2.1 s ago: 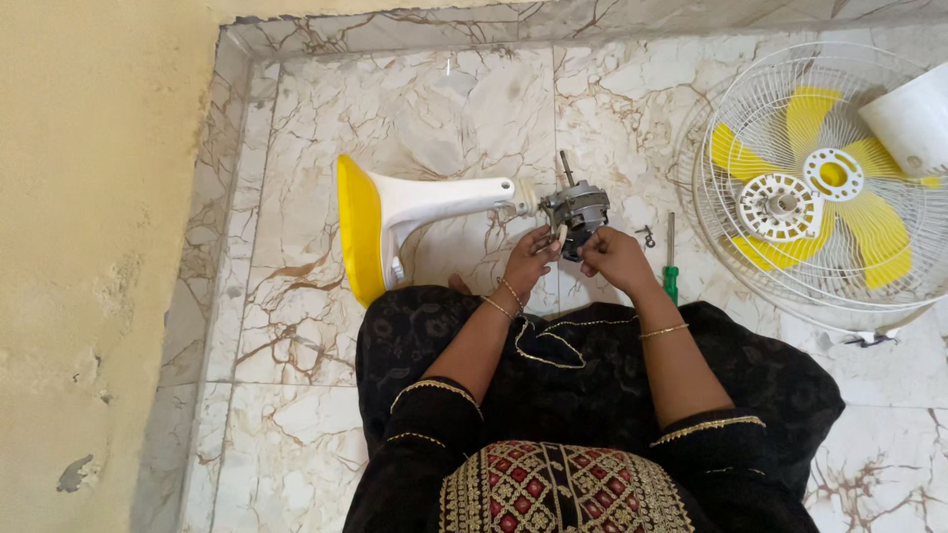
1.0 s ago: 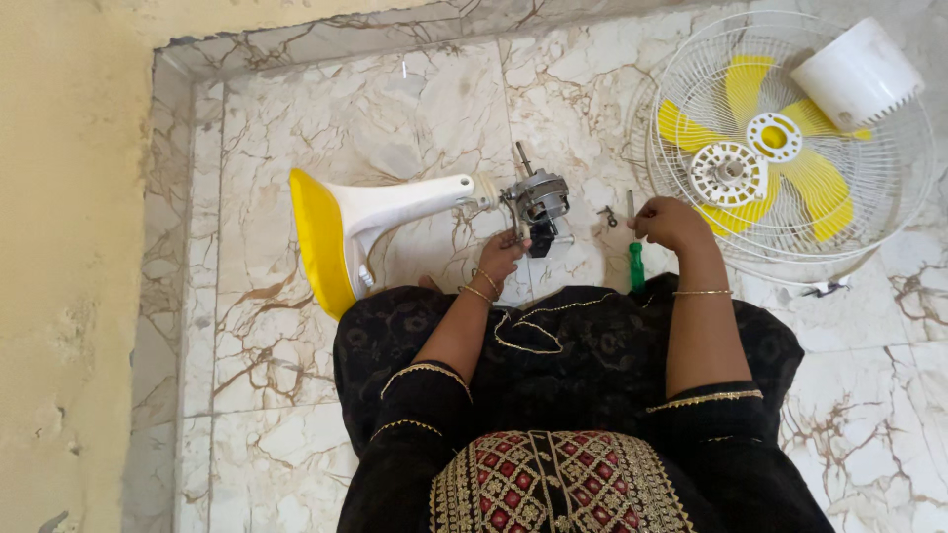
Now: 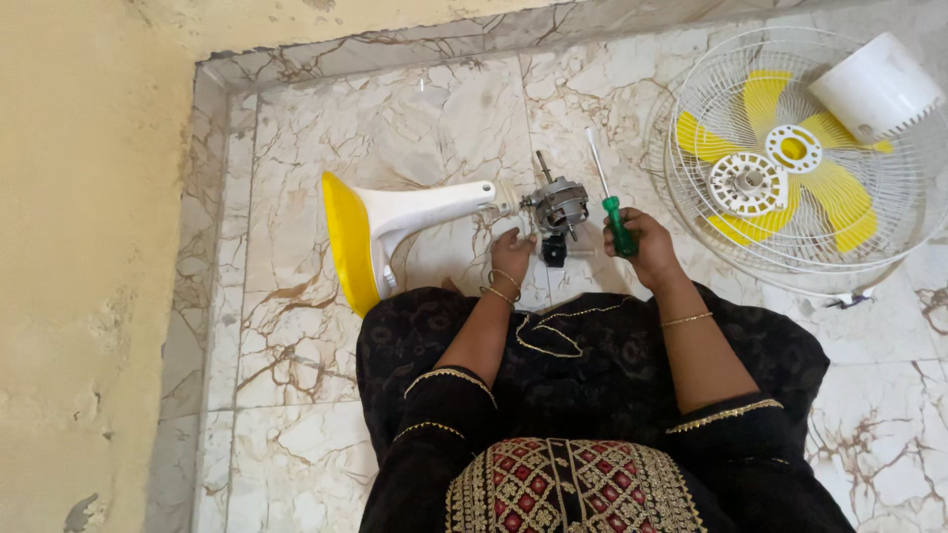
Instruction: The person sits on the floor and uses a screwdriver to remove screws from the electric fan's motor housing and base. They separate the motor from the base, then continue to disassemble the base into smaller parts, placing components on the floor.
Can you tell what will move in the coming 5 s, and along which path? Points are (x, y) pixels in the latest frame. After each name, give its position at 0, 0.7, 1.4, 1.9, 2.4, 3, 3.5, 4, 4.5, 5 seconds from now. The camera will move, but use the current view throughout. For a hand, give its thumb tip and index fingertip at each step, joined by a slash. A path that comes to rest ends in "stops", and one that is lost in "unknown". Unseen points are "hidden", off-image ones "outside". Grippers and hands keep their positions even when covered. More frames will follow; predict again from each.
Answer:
green-handled screwdriver: (610, 201) (542, 236) (584, 238) (595, 252) (643, 218) (607, 231) (601, 238) (591, 282) (577, 268) (581, 265)
left hand: (534, 234)/(516, 225) (527, 219)/(536, 215) (566, 207)/(574, 206) (573, 207)/(583, 212) (530, 226)/(535, 213) (546, 256)/(559, 244) (546, 262)/(559, 250) (554, 287)/(564, 281) (553, 277)/(556, 269) (553, 262)/(557, 244)
right hand: (631, 219)/(610, 221) (564, 238)/(554, 263) (606, 236)/(590, 268) (607, 254)/(597, 283) (627, 228)/(635, 212) (622, 236)/(628, 222) (616, 242)/(619, 229) (594, 274)/(600, 284) (578, 279)/(593, 265) (586, 262)/(598, 270)

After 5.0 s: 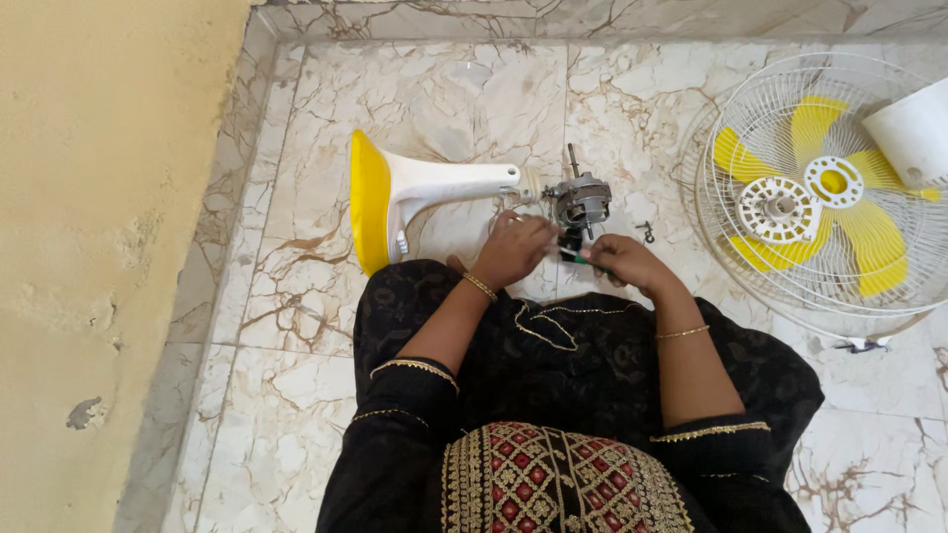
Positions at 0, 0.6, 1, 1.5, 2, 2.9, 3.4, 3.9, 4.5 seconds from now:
green-handled screwdriver: (573, 255) (643, 197) (628, 201) (596, 210) (630, 194) (623, 195) (614, 195) (593, 205) (565, 226)
black gearbox with metal link: (570, 241) (570, 241) (579, 237) (588, 228) (603, 196) (600, 201) (587, 202) (581, 211) (562, 246)
left hand: (548, 248)/(554, 230) (556, 247)/(542, 228) (562, 242)/(559, 238) (562, 235)/(571, 230) (574, 240)/(586, 217) (570, 228)/(583, 207) (575, 224)/(568, 219) (572, 228)/(558, 231) (557, 227)/(546, 225)
right hand: (582, 255)/(593, 266) (627, 209)/(634, 224) (614, 215)/(621, 226) (589, 243)/(602, 224) (611, 217)/(628, 205) (606, 216)/(622, 207) (605, 216)/(625, 214) (593, 223)/(612, 223) (565, 243)/(584, 238)

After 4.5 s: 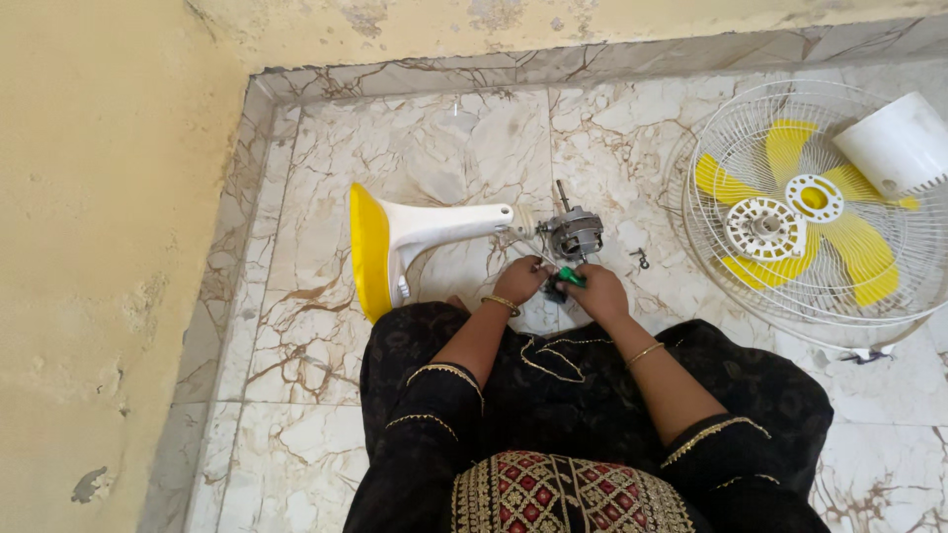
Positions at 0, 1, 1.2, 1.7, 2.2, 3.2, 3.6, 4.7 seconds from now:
green-handled screwdriver: (557, 269) (591, 245) (589, 251) (569, 272) (550, 296) (581, 271) (582, 274) (569, 275)
grey metal fan motor: (573, 232) (567, 241) (568, 240) (564, 251) (545, 276) stops
white and yellow fan base: (406, 238) (394, 248) (391, 242) (388, 207) (407, 162) stops
black gearbox with metal link: (555, 289) (552, 294) (552, 294) (546, 291) (513, 307) (513, 302) (511, 304) (505, 300)
left hand: (549, 270)/(539, 269) (496, 218)/(484, 233) (495, 218)/(482, 225) (500, 215)/(461, 218) (510, 222)/(489, 206) (521, 257)/(513, 246) (520, 257)/(513, 252) (516, 249)/(504, 238)
right hand: (558, 285)/(576, 279) (584, 257)/(595, 251) (583, 263)/(595, 259) (568, 287)/(580, 283) (549, 310)/(556, 311) (580, 282)/(587, 270) (581, 278)/(587, 272) (565, 280)/(577, 271)

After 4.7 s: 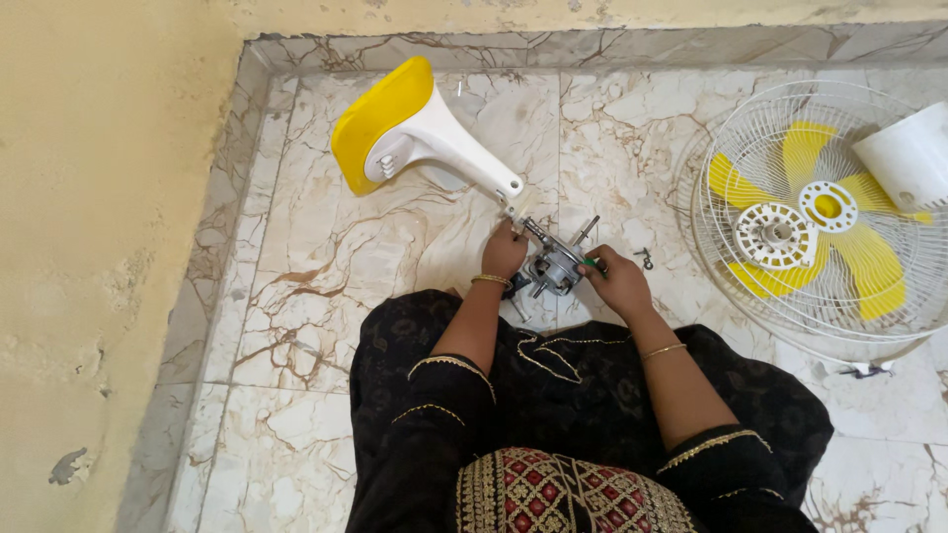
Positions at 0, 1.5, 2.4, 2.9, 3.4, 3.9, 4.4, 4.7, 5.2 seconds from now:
green-handled screwdriver: (582, 262) (628, 252) (627, 251) (625, 250) (639, 244) (640, 241) stops
grey metal fan motor: (557, 266) (557, 266) (557, 266) (557, 266) (557, 266) (557, 266) (557, 266) (567, 254) (604, 215)
white and yellow fan base: (413, 135) (402, 127) (454, 174) (491, 166) (469, 221) (462, 214) stops
black gearbox with metal link: (514, 284) (463, 243) (474, 284) (465, 302) (487, 183) (447, 179) stops
left hand: (527, 233)/(516, 221) (448, 169)/(456, 176) (503, 233)/(503, 209) (509, 256)/(522, 231) (472, 133)/(476, 132) (410, 111)/(431, 143) (510, 221)/(509, 222) (580, 275)/(536, 250) (607, 237)/(584, 211)
right hand: (578, 268)/(590, 259) (616, 276)/(638, 248) (621, 271)/(638, 248) (620, 269)/(636, 248) (628, 259)/(638, 251) (628, 258)/(639, 251) (625, 250)/(640, 247) (627, 247)/(639, 244) (630, 241)/(637, 243)

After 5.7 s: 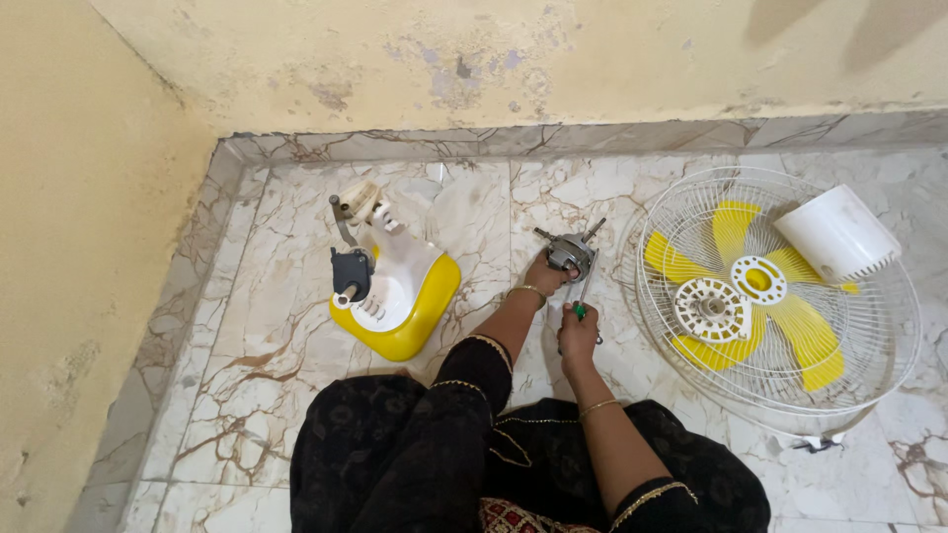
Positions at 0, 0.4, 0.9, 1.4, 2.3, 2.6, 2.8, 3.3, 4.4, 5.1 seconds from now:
green-handled screwdriver: (582, 302) (533, 326) (473, 415) (546, 354) (517, 361) (507, 373) (510, 378) (521, 336) (615, 291) (586, 330)
white and yellow fan base: (398, 283) (398, 283) (398, 283) (398, 283) (398, 283) (398, 283) (398, 283) (398, 283) (482, 353) (504, 389)
black gearbox with metal link: (351, 274) (351, 274) (351, 274) (351, 274) (351, 274) (351, 274) (351, 274) (351, 274) (356, 335) (370, 370)
left hand: (579, 275)/(551, 248) (477, 302)/(479, 285) (399, 368)/(418, 367) (481, 360)/(483, 351) (481, 364)/(483, 362) (486, 375)/(492, 372) (487, 380)/(495, 378) (420, 293)/(392, 273) (475, 338)/(464, 275) (496, 356)/(519, 338)
right hand: (569, 304)/(572, 306) (535, 310)/(527, 325) (491, 371)/(488, 385) (547, 363)/(544, 341) (520, 368)/(518, 346) (510, 384)/(510, 368) (510, 391)/(515, 376) (521, 352)/(533, 328) (606, 317)/(625, 310) (637, 356)/(650, 350)

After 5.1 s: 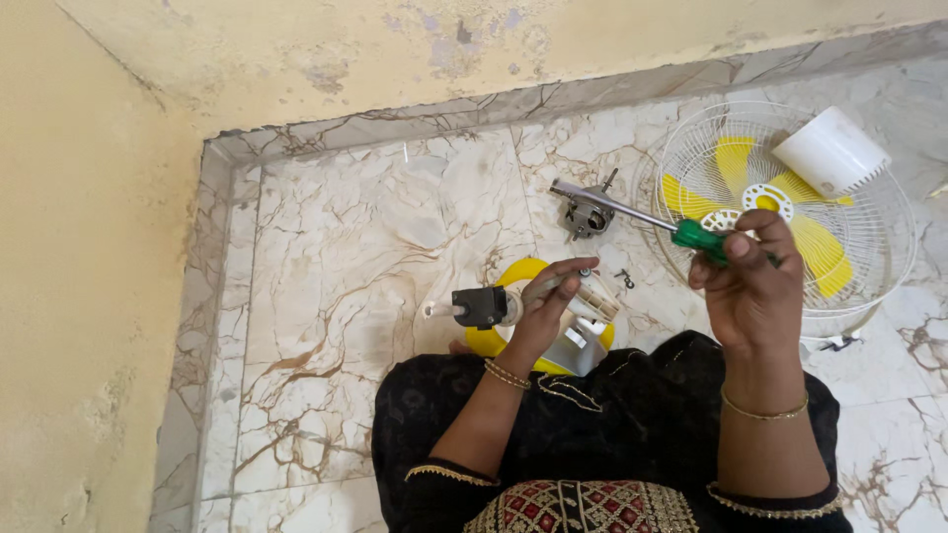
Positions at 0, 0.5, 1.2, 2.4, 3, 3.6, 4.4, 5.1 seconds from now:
green-handled screwdriver: (677, 231) (715, 223) (654, 209) (628, 203) (603, 225) (602, 224) (609, 230) (633, 224)
black gearbox with metal link: (481, 306) (468, 287) stops
left hand: (578, 282)/(591, 263) (578, 293)/(583, 267) (584, 300)/(588, 275) (581, 297)/(586, 277) stops
right hand: (739, 240)/(744, 235) (772, 266)/(800, 245) (660, 170)/(668, 185) (626, 193)/(623, 202) (595, 236)/(611, 187) (596, 211)/(610, 161) (634, 207)/(634, 181) (696, 184)/(665, 189)

